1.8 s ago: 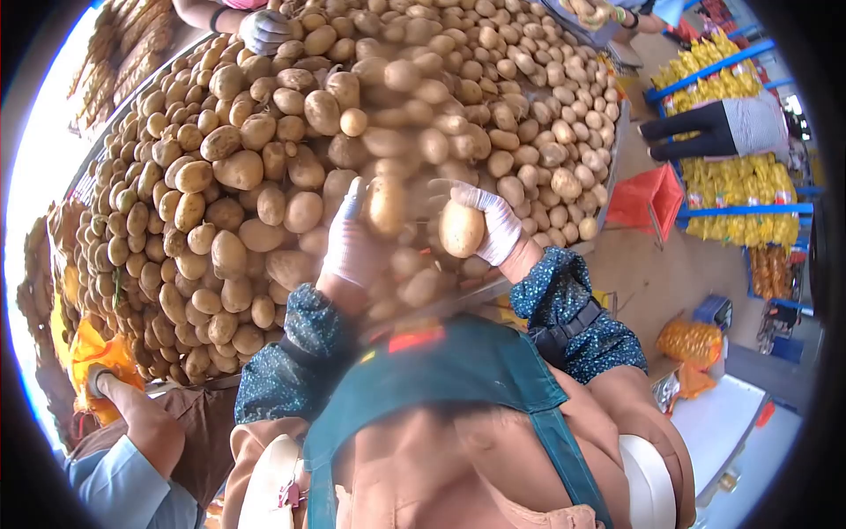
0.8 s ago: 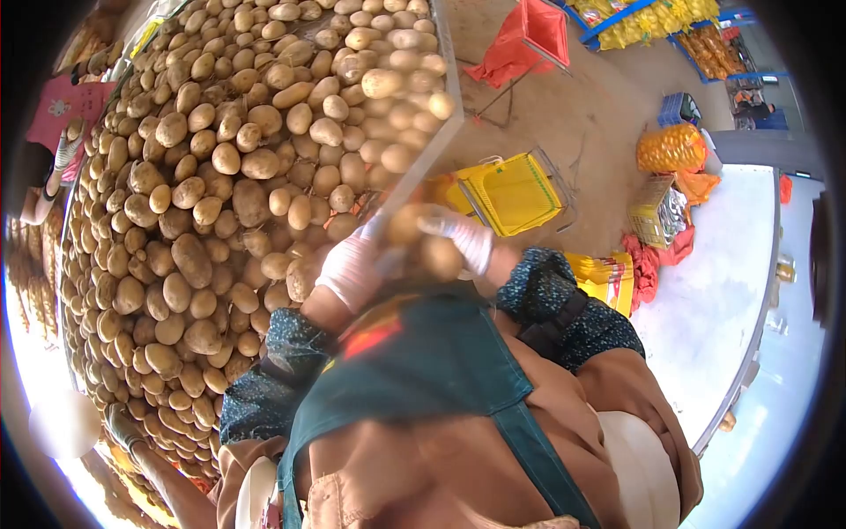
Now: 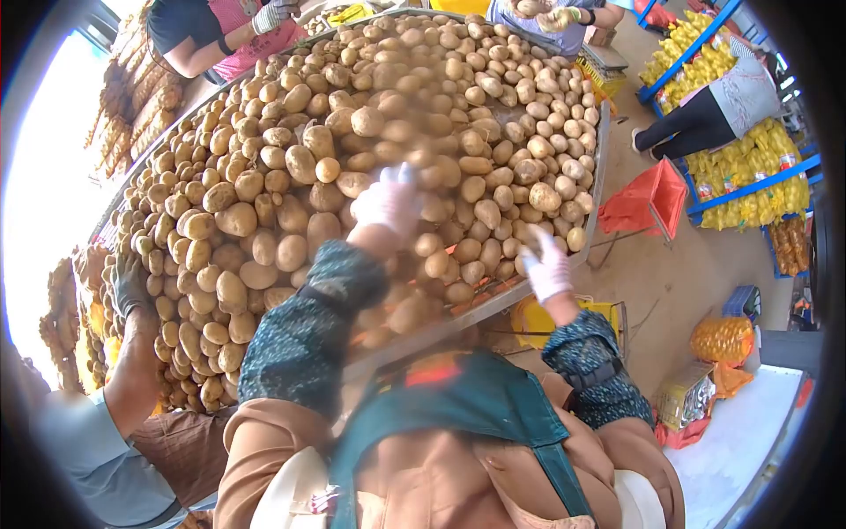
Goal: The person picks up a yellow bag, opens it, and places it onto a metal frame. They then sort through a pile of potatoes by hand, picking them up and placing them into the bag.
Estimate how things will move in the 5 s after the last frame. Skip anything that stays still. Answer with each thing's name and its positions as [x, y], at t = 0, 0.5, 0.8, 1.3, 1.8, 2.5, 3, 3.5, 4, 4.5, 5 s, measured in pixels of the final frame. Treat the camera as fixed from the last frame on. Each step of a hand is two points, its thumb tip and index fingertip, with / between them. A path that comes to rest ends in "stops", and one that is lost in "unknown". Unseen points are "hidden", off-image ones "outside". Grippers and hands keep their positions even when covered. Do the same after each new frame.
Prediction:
oval yellow potato: hidden [392, 204] [373, 243] [378, 261] [363, 269] [347, 278] [322, 275] [318, 283] [314, 288] [415, 340] [557, 359]
oval yellow potato: hidden hidden [467, 140] [390, 225] [373, 232] [358, 239] [329, 237] [323, 244] [323, 251] [430, 304] [576, 343]
large oval potato: hidden hidden hidden hidden hidden [389, 155] [372, 161] [347, 217] [352, 228] [472, 302] [595, 364]
small yellow potato: hidden hidden hidden hidden hidden hidden hidden hidden [407, 178] [500, 325] [588, 385]
left hand: [419, 198]/[402, 171] [375, 203]/[388, 190] [367, 207]/[385, 214] [375, 215]/[404, 213] [357, 222]/[386, 223] [335, 234]/[368, 231] [301, 229]/[342, 219] [293, 236]/[341, 221] [295, 241]/[348, 231] [409, 274]/[454, 287] [579, 324]/[578, 338]
right hand: [521, 253]/[530, 229] [452, 187]/[443, 160] [470, 142]/[471, 134] [410, 192]/[409, 169] [389, 156]/[377, 145] [404, 161]/[406, 149] [381, 176]/[380, 147] [401, 177]/[395, 161] [422, 162]/[403, 171] [490, 299]/[471, 289] [602, 369]/[594, 361]

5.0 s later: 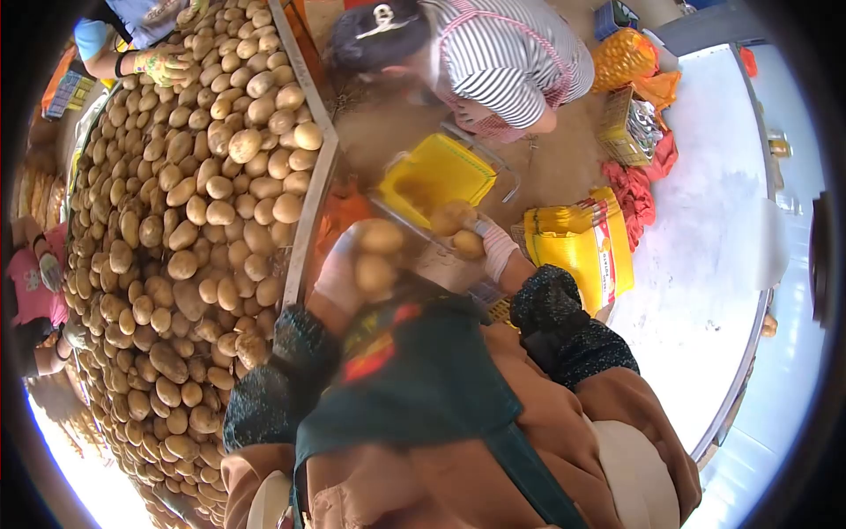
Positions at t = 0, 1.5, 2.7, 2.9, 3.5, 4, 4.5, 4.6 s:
oval tan potato: hidden [139, 246] [188, 371] [182, 380] [205, 367] [223, 376] [212, 383] [206, 385]
large brown potato: hidden hidden hidden [178, 316] [181, 298] [209, 319] [203, 325] [203, 325]
left hand: [357, 224]/[384, 228] [161, 344]/[162, 328] [166, 361]/[173, 352] [163, 367]/[167, 359] [174, 352]/[183, 331] [192, 351]/[196, 307] [179, 361]/[189, 321] [172, 365]/[184, 323]
right hand: [463, 217]/[454, 212] [133, 244]/[137, 229] [197, 302]/[169, 293] [185, 321]/[165, 302] [175, 302]/[181, 288] [206, 329]/[200, 300] [189, 318]/[192, 305] [184, 312]/[187, 299]

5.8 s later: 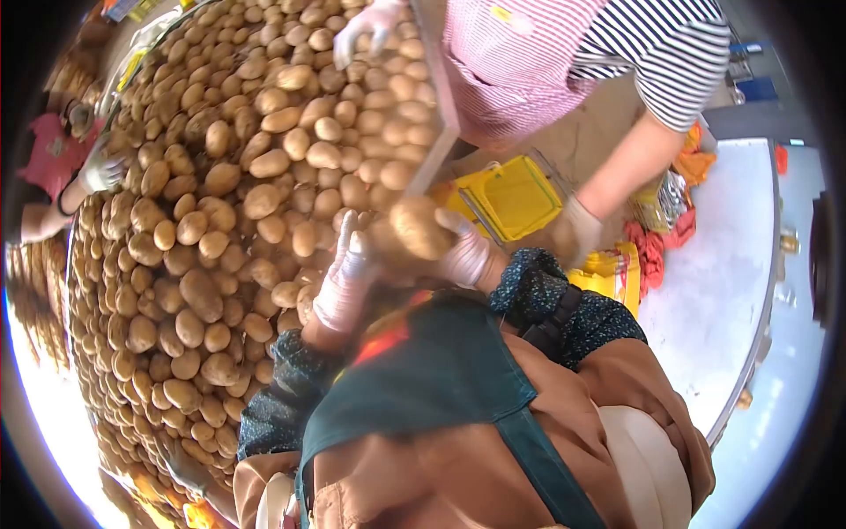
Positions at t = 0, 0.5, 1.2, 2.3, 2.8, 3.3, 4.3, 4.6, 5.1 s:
large brown potato: [420, 227] [524, 214] hidden hidden hidden hidden hidden hidden hidden
oval tan potato: hidden hidden hidden [230, 343] [217, 352] [227, 336] [228, 343] [264, 318] [451, 242]
large tan potato: hidden hidden hidden [223, 305] [206, 314] [217, 300] [218, 307] [260, 275] [467, 216]
large oval potato: hidden hidden hidden [192, 220] [194, 245] [195, 237] [245, 270] [333, 261] [516, 239]
oblong yellow potato: hidden hidden hidden [145, 237] [145, 237] [145, 241] [189, 262] [285, 234] [524, 213]
left hand: [363, 241]/[361, 216] [323, 255]/[312, 237] [241, 283]/[253, 267] [198, 321]/[219, 282] [186, 326]/[198, 296] [184, 314]/[206, 282] [194, 317]/[208, 288] [227, 285]/[253, 263] [448, 196]/[467, 203]
right hand: [445, 205]/[398, 212] [529, 201]/[524, 205] [264, 262]/[255, 244] [197, 240]/[186, 212] [169, 242]/[173, 231] [169, 230]/[171, 216] [210, 221]/[217, 254] [323, 199]/[300, 236] [530, 207]/[508, 213]

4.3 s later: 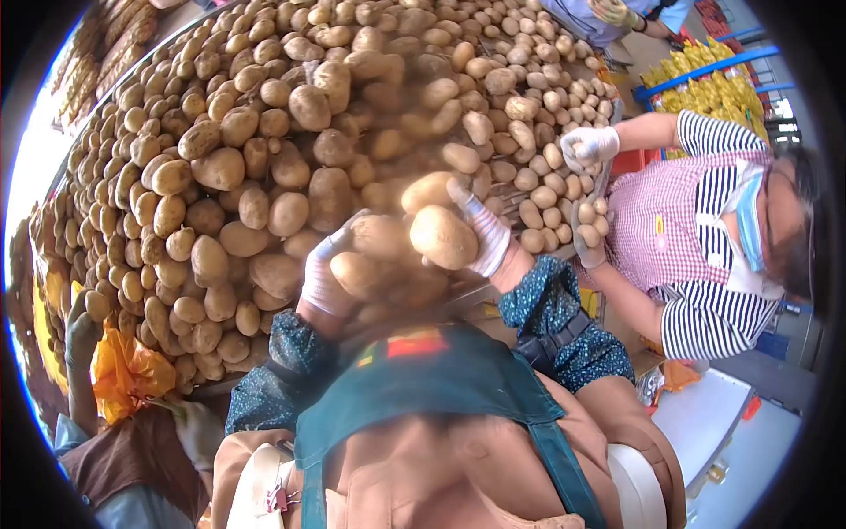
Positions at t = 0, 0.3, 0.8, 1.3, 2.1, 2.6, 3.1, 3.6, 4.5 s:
oval tan potato: [358, 275] [406, 280] [545, 324] hidden hidden hidden hidden hidden hidden
large tan potato: [379, 238] [432, 245] [563, 315] hidden hidden hidden hidden hidden hidden
large oval potato: [443, 237] [498, 285] [554, 347] [561, 352] hidden hidden hidden hidden hidden
oblong yellow potato: [431, 193] [509, 248] [576, 334] hidden hidden hidden hidden hidden hidden
small yellow potato: hidden hidden hidden hidden [444, 187] [406, 245] [381, 231] [394, 233] [387, 253]
round yellow potato: hidden hidden hidden hidden hidden hidden [401, 195] [422, 207] [419, 243]
oblong yellow potato: hidden hidden hidden hidden hidden hidden hidden [420, 180] [401, 209]
left hand: [347, 225]/[377, 213] [402, 229]/[429, 230] [566, 296]/[565, 306] [569, 309]/[558, 306] [405, 205]/[420, 204] [404, 204]/[419, 204] [372, 189]/[400, 174] [375, 178]/[426, 186] [372, 201]/[426, 208]
right hand: [458, 178]/[417, 198] [529, 242]/[485, 247] [578, 333]/[560, 326] [570, 333]/[562, 326] [446, 196]/[444, 169] [423, 134]/[421, 110] [431, 144]/[419, 117] [434, 173]/[425, 156] [413, 129]/[418, 106]

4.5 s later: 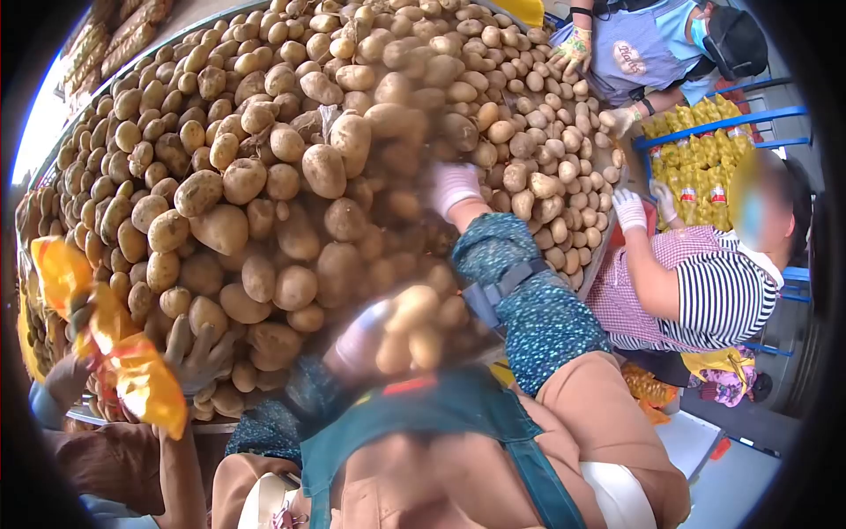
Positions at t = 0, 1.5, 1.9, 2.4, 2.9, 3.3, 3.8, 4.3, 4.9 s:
small yellow potato: [394, 352] [385, 342] [426, 333] [424, 346] [391, 344] [406, 358] [458, 390] [523, 412] [510, 413]
round yellow potato: [426, 345] [420, 334] [459, 321] [453, 333] [420, 335] [433, 348] [479, 381] [531, 409] [524, 409]
oblong yellow potato: [411, 308] [386, 293] [428, 284] [423, 299] [399, 298] [417, 314] [471, 352] [546, 385] [531, 383]
small round potato: hidden hidden [484, 186] [532, 256] [536, 270] [516, 280] [535, 326] [522, 444] hidden
left hand: [384, 301]/[434, 305] [345, 287]/[422, 285] [383, 276]/[455, 273] [434, 290]/[460, 265] [498, 184]/[517, 176] [484, 214]/[488, 192] [458, 347]/[486, 351] [555, 372]/[545, 384] [535, 388]/[527, 385]
right hand: [423, 194]/[431, 168] [450, 200]/[451, 171] [475, 194]/[485, 174] [524, 277]/[535, 245] [523, 281]/[555, 250] [502, 292]/[521, 264] [530, 330]/[538, 315] [524, 447]/[526, 442] [543, 420]/[548, 413]

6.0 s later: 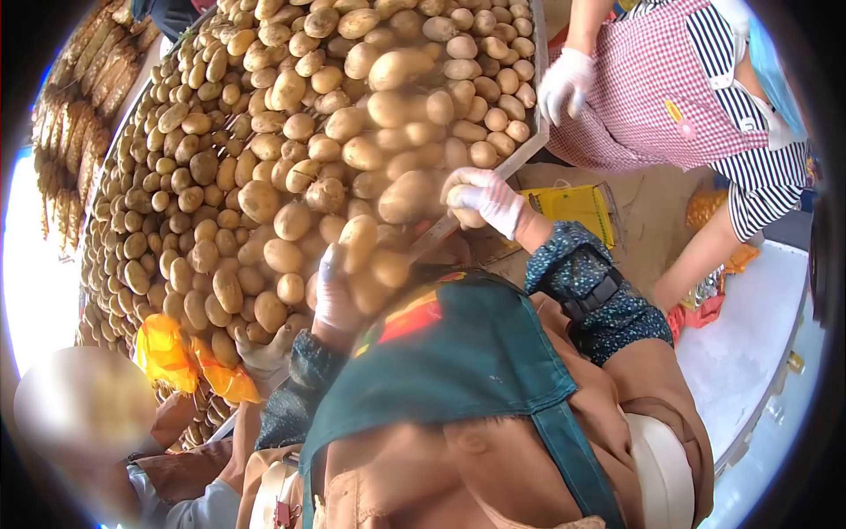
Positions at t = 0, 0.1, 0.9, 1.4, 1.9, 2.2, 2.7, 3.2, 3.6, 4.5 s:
small yellow potato: [371, 294] [385, 289] [450, 235] [575, 247] hidden hidden hidden hidden hidden hidden
round yellow potato: [390, 267] [409, 268] [475, 218] [593, 240] hidden hidden hidden hidden hidden hidden
oblong yellow potato: [354, 245] [378, 239] [451, 186] [578, 231] hidden hidden hidden hidden hidden hidden
small tan potato: [465, 208] [478, 230] [504, 258] hidden hidden hidden hidden hidden hidden hidden
round tan potato: hidden hidden hidden hidden hidden hidden [299, 243] [290, 249] [276, 236] [504, 245]
round yellow potato: hidden hidden hidden hidden hidden hidden hidden [381, 140] [441, 187] [531, 269]
oval yellow potato: hidden hidden hidden hidden hidden hidden [325, 170] [325, 170] [311, 172] [524, 228]
left hand: [332, 240]/[384, 219] [355, 237]/[403, 221] [427, 180]/[473, 183] [586, 213]/[581, 222] [433, 255]/[427, 234] [369, 262]/[343, 230] [279, 242]/[302, 222] [273, 241]/[295, 223] [260, 235]/[277, 216] [305, 216]/[267, 193]
right hand: [449, 202]/[445, 197] [461, 211]/[457, 214] [502, 226]/[485, 237] [569, 277]/[569, 257] [474, 210]/[460, 180] [434, 201]/[411, 158] [375, 219]/[355, 200] [377, 130]/[372, 119] [326, 185]/[318, 155] [539, 229]/[517, 229]

